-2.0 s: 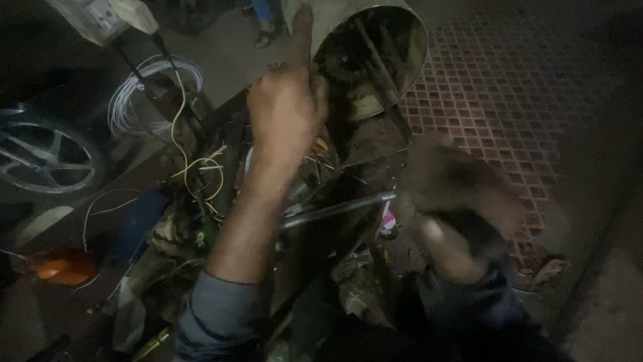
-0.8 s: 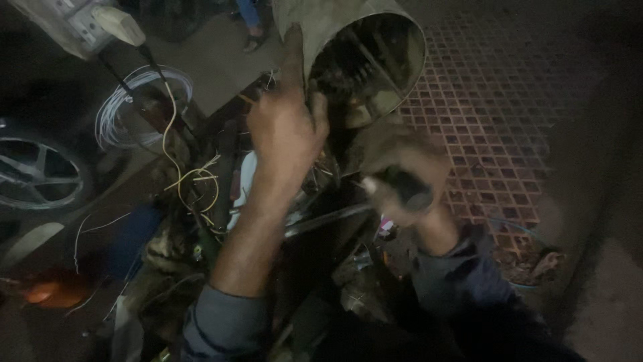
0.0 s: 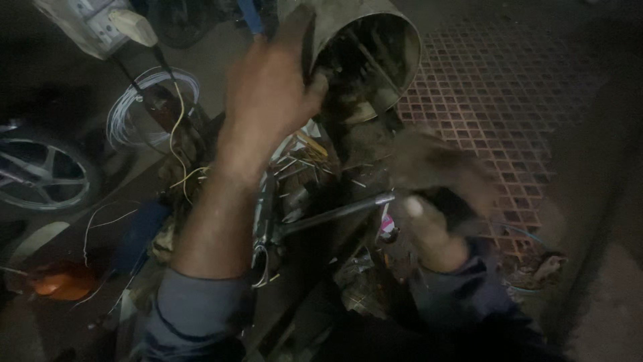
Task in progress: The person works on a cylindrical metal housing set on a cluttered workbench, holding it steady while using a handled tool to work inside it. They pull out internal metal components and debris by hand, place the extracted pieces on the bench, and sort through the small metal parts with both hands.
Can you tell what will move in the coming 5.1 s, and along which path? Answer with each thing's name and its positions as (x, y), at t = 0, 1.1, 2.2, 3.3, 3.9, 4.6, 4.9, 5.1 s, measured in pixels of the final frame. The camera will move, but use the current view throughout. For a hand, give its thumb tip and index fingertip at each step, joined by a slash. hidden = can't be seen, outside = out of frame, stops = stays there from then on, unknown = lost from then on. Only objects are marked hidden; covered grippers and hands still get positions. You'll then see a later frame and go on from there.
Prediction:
long metal tool with dark handle: (410, 151) (405, 132) (380, 128) (419, 186) (407, 166) (393, 114) (381, 116) (382, 120)
left hand: (321, 78)/(299, 4) (317, 92)/(290, 24) (322, 93)/(291, 31) (322, 95)/(301, 69) (320, 93)/(288, 31) (319, 100)/(290, 46) (320, 97)/(286, 40) (320, 97)/(286, 40)
right hand: (410, 204)/(410, 192) (402, 167)/(400, 156) (374, 156)/(378, 148) (416, 256)/(413, 240) (401, 226)/(401, 208) (382, 144)/(380, 141) (373, 149)/(373, 143) (377, 152)/(377, 145)

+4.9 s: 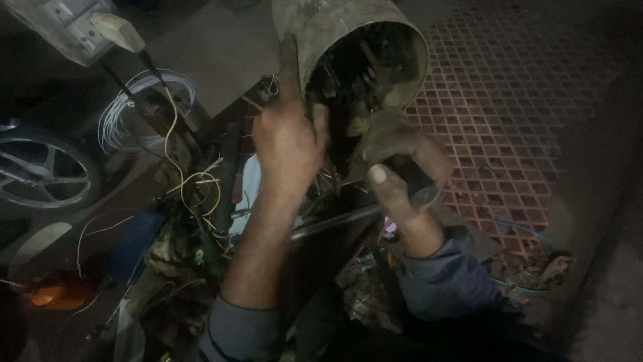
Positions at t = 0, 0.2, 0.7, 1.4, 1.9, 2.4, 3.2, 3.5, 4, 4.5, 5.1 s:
long metal tool with dark handle: (384, 131) (386, 134) (379, 142) (432, 212) (433, 222) (405, 174) (399, 142) (391, 129) (387, 138) (383, 122) (404, 155)
left hand: (320, 102)/(283, 43) (320, 103)/(282, 43) (317, 109)/(282, 50) (323, 102)/(297, 79) (341, 47)/(327, 1) (334, 42)/(341, 6) (320, 58)/(329, 19) (321, 61)/(328, 16) (320, 67)/(329, 22) (321, 52)/(316, 19) (323, 54)/(327, 15)
right hand: (375, 167)/(375, 159) (380, 170)/(379, 161) (362, 180)/(367, 175) (426, 286)/(422, 263) (444, 321)/(444, 289) (398, 247)/(398, 220) (385, 194)/(390, 181) (377, 172)/(381, 163) (366, 198)/(367, 192) (364, 180)/(370, 173) (408, 226)/(409, 208)

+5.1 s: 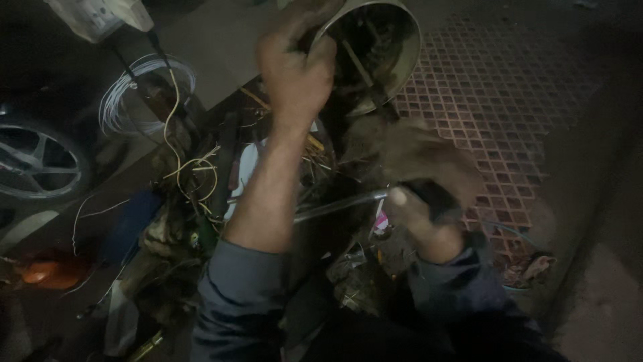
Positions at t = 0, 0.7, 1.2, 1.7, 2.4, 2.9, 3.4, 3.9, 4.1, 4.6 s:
long metal tool with dark handle: (396, 131) (379, 124) (384, 118) (409, 140) (386, 123) (374, 116) (391, 121) (402, 129) (389, 118) (375, 111)
left hand: (322, 42)/(328, 5) (318, 43)/(324, 11) (313, 52)/(315, 14) (335, 58)/(324, 11) (278, 45)/(285, 7) (351, 42)/outside (335, 35)/outside (323, 60)/outside stops
right hand: (398, 196)/(399, 182) (368, 182)/(372, 174) (371, 160)/(377, 151) (405, 198)/(404, 183) (378, 160)/(380, 149) (363, 156)/(370, 151) (387, 176)/(392, 170) (399, 181)/(398, 168) (382, 161)/(382, 154) (360, 148)/(366, 144)

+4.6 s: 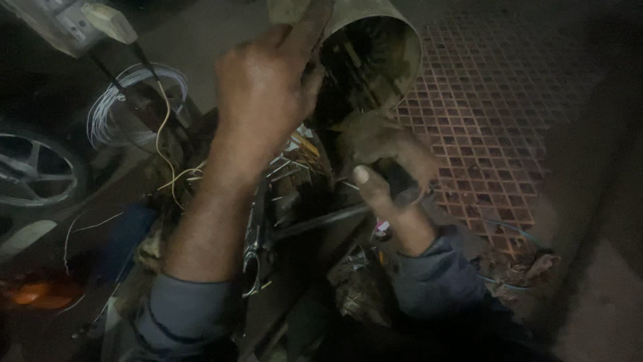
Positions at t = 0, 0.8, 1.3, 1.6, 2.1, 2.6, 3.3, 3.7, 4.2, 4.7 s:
cylindrical metal motor housing: (351, 53) (350, 54) (348, 52) (348, 53) (350, 53) (349, 54) (353, 91) stops
long metal tool with dark handle: (374, 126) (407, 189) (434, 202) (387, 161) (363, 144) (402, 189) (464, 260) (303, 223) hidden hidden
left hand: (320, 72)/outside (310, 68)/(316, 7) (308, 73)/(310, 13) (302, 70)/(310, 7) (300, 73)/(308, 9) (301, 73)/(303, 13) (307, 90)/(288, 59) (254, 147)/(249, 141) (293, 161)/(273, 139) (345, 102)/(343, 93)
right hand: (358, 165)/(365, 159) (396, 269)/(397, 246) (445, 315)/(440, 284) (385, 226)/(385, 209) (345, 179)/(351, 173) (393, 259)/(395, 241) outside/(450, 338) (319, 312)/(300, 277) (289, 220)/(276, 207) (280, 220)/(266, 194)

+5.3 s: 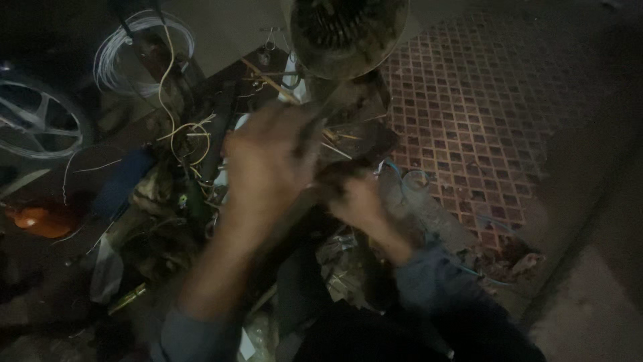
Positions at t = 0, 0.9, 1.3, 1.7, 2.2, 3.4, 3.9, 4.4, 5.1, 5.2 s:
bunch of thin dirty strips: (311, 126) (310, 137) (307, 135) (330, 107) (320, 104) (331, 87) (305, 100) (300, 100) (283, 94) (295, 97)
left hand: (316, 132)/(312, 114) (297, 127)/(312, 122) (298, 127)/(312, 121) (343, 103)/(351, 87) (323, 93)/(337, 84) (335, 79)/(351, 74) (312, 80)/(332, 81) (307, 76)/(322, 71) (302, 78)/(316, 80) (309, 79)/(323, 80)
right hand: (317, 189)/(317, 174) (349, 141)/(356, 136) (370, 74)/(371, 45) (383, 123)/(384, 108) (377, 55)/(397, 41) (379, 119)/(375, 121) (338, 15)/outside (349, 131)/(340, 112) (336, 34)/(341, 8) (324, 28)/outside

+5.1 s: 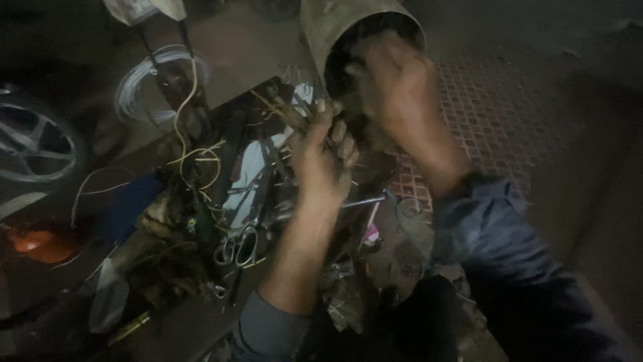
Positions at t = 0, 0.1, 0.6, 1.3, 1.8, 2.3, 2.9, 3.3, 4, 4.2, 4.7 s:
bunch of thin dirty strips: (305, 123) (315, 126) (304, 126) (312, 126) (304, 140) (308, 134) (312, 137) (317, 140) (324, 136) (318, 149) (310, 152)
left hand: (324, 109)/(335, 111) (331, 110)/(341, 111) (323, 113)/(339, 117) (311, 114)/(340, 112) (308, 118)/(327, 120) (323, 123)/(343, 125) (320, 117)/(329, 122) (327, 123)/(342, 130) (330, 121)/(350, 122) (308, 123)/(324, 134) (306, 130)/(317, 139)
right hand: (355, 72)/(362, 50) (344, 67)/(363, 42) (356, 64)/(362, 51) (365, 147)/(382, 156) (372, 43)/(383, 21) (384, 71)/(395, 58) (401, 55)/(410, 29) (390, 45)/(403, 34) (375, 156)/(390, 147) (356, 165)/(361, 148) (342, 86)/(350, 79)

